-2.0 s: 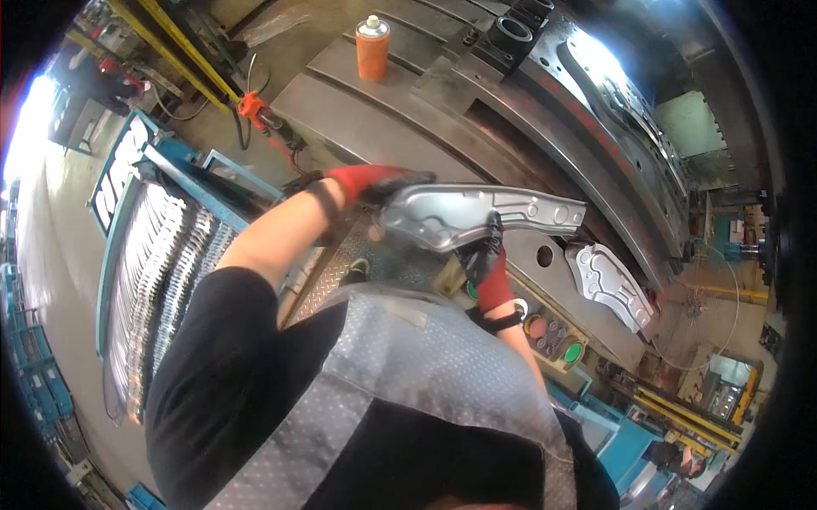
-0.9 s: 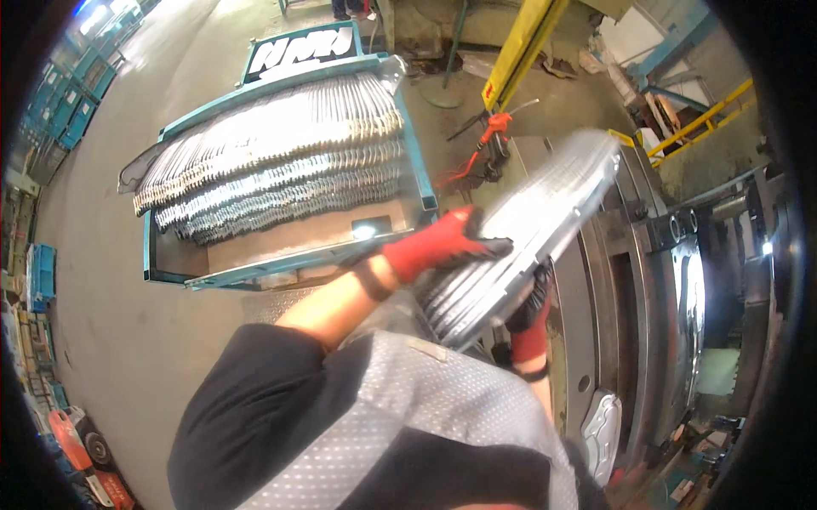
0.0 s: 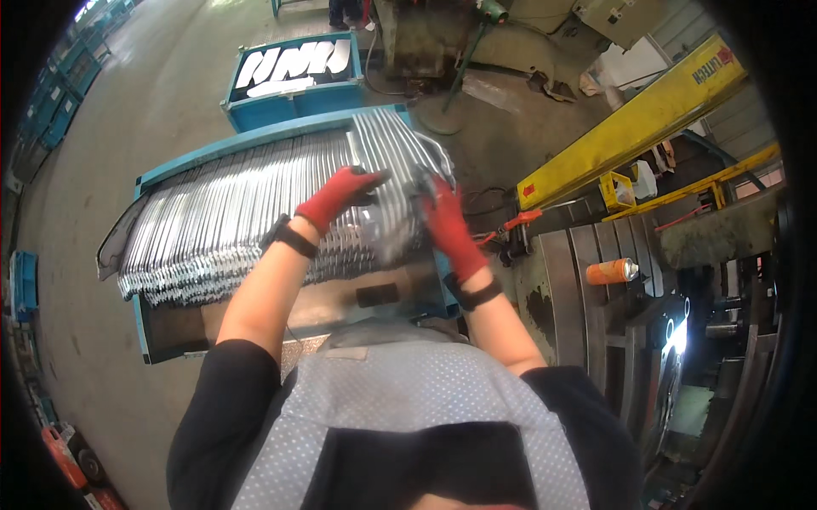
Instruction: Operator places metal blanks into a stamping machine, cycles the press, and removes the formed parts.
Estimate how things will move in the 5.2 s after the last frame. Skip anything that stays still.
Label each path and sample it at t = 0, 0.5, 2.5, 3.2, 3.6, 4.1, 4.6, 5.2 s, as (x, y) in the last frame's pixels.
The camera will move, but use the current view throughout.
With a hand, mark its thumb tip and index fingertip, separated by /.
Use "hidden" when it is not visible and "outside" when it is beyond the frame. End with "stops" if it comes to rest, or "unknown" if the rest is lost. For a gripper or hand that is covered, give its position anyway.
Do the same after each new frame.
stack of stamped metal parts: (401, 178) (403, 169) (403, 169) (415, 172) (409, 169) (416, 192) stops
left hand: (384, 175)/(385, 179) (363, 159)/(367, 149) (382, 163)/(378, 145) (384, 152)/(375, 141) (385, 152)/(382, 148) (365, 245)/(363, 238) (462, 412)/(460, 410) (568, 377)/(569, 370)
right hand: (420, 189)/(422, 170) (443, 206)/(458, 180) (445, 209)/(464, 191) (465, 214)/(484, 192) (485, 324)/(499, 307) (463, 394)/(479, 377) (482, 477)/(490, 472) (505, 479)/(508, 477)

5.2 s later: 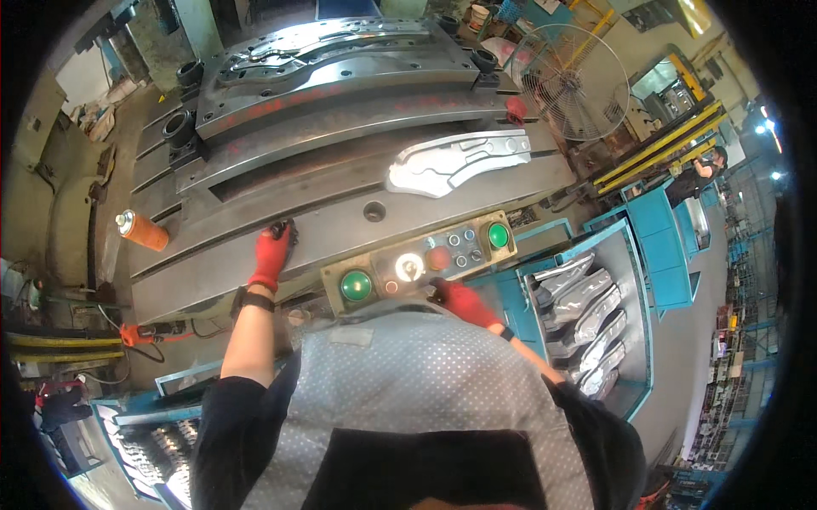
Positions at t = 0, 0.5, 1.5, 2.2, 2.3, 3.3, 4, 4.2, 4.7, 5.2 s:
curved stamped metal part: (457, 161) (453, 160) (333, 53) (312, 48) (311, 47) (329, 43) stops
left hand: (286, 227)/(280, 222) (292, 228)/(287, 227) (274, 229)/(264, 232) (277, 233)/(266, 237) (276, 233)/(265, 236) (356, 295)/(354, 288) (359, 295)/(358, 288) (360, 294)/(359, 287) (352, 208)/(340, 200) (345, 49)/(331, 31)
right hand: (431, 299)/(434, 286) (476, 182)/(462, 139) (407, 78)/(377, 32) (332, 49)/(317, 37) (332, 51)/(318, 37) (487, 250)/(488, 246) (484, 246)/(485, 241) (483, 247)/(484, 242) (485, 213)/(489, 210) (484, 220)/(486, 220)

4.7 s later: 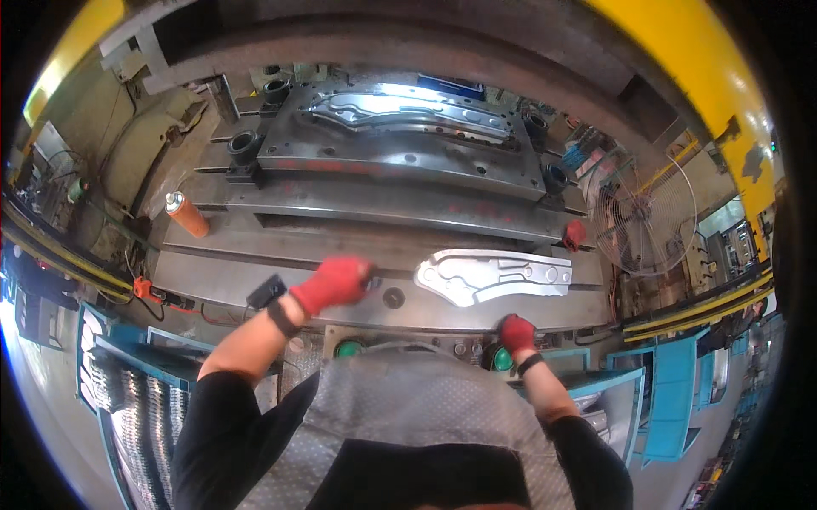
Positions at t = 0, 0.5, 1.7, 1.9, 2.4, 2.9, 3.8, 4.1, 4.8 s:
curved stamped metal part: (408, 115) (404, 113) (303, 278) stops
curved stamped metal part: (493, 275) (493, 275) (492, 274) (490, 270) (477, 239) (384, 109) (385, 111) (389, 114) (398, 112)
left hand: (371, 287)/(364, 274) (420, 124)/(413, 100) (313, 296)/(310, 257) (328, 307)/(312, 277) (328, 315)/(318, 302) (332, 318)/(321, 303) (332, 321)/(324, 304) stops
right hand: (503, 326)/(508, 324) (500, 332)/(502, 332) (508, 294)/(500, 247) (508, 295)/(497, 251) (505, 273)/(502, 215) (434, 129)/(408, 93) (383, 117)/(372, 97) (291, 151)/(293, 116) (409, 268)/(418, 265)

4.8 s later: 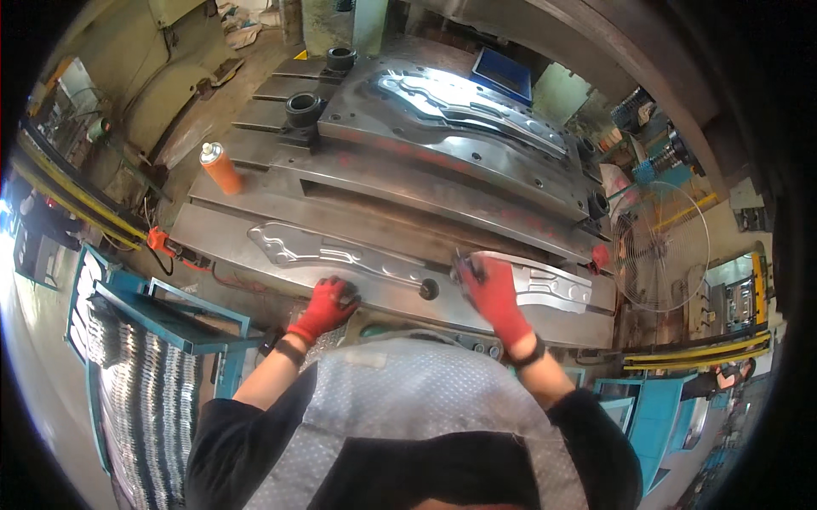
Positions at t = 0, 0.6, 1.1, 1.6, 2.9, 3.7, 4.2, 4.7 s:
left hand: (356, 306)/(351, 287) (355, 333)/(352, 334) (363, 339)/(364, 334) (362, 347)/(364, 340) (364, 341)/(370, 329) (366, 337)/(372, 327) (396, 308)/(391, 294) (489, 125)/(492, 103)
right hand: (459, 264)/(466, 262) (506, 365)/(507, 364) (472, 227)/(478, 200) (445, 138)/(440, 115) (501, 365)/(503, 363) (503, 364)/(506, 361) (526, 334)/(530, 333) (513, 339)/(516, 337)

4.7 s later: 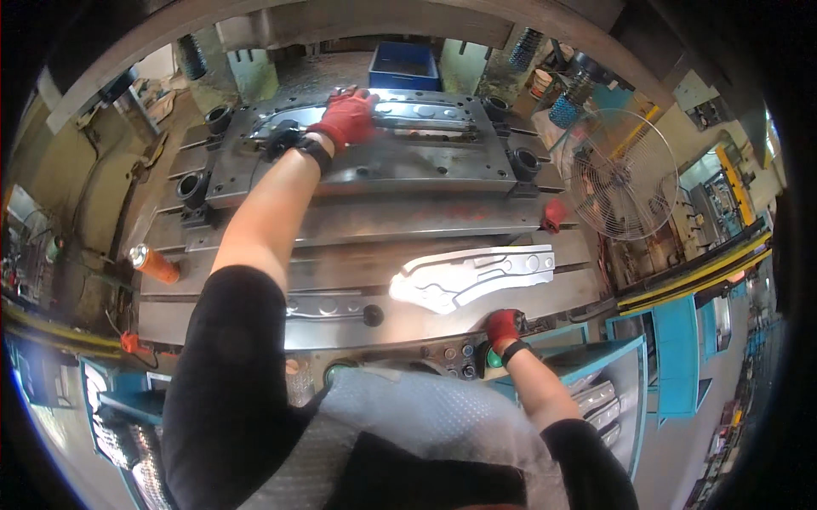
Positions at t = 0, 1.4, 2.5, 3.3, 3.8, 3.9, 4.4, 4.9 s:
curved stamped metal part: (360, 117) (364, 113) (282, 306) (285, 291) (279, 290) stops
left hand: (380, 129)/(375, 105) (378, 123)/(375, 104) (292, 325)/(294, 283) (291, 314)/(287, 271) (283, 309)/(285, 265) (284, 308)/(287, 266) (314, 329)/(299, 312) (313, 343)/(298, 331)
right hand: (492, 327)/(496, 324) (495, 326)/(499, 323) (503, 317)/(506, 318) (504, 320)/(507, 318) (503, 318)/(506, 316) (503, 319)/(506, 317) (496, 318)/(499, 309) (490, 292)/(468, 245)

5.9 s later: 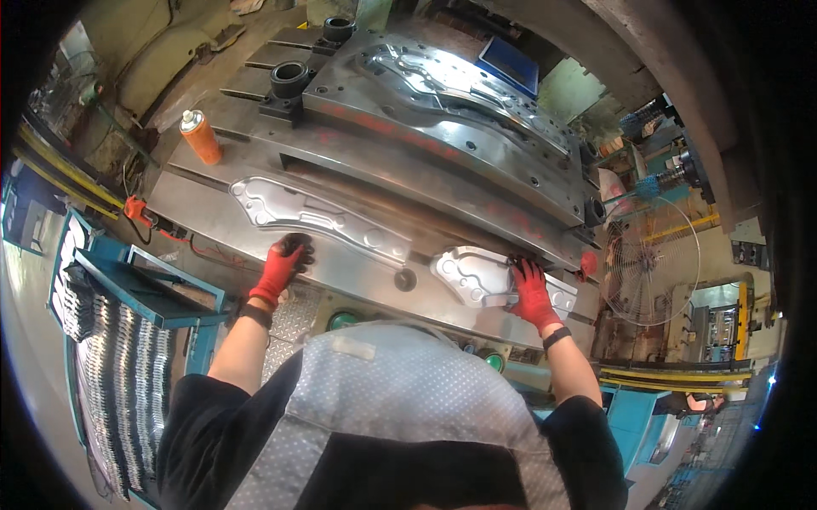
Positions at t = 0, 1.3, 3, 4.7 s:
curved stamped metal part: (503, 280) (462, 89) (461, 93) (468, 89)
left hand: (302, 247)/(307, 241) (303, 253)/(308, 245) (358, 344)/(358, 338) (478, 109)/(478, 83)
right hand: (508, 309)/(513, 264) (474, 107)/(469, 77) (475, 364)/(478, 359) (487, 340)/(489, 339)

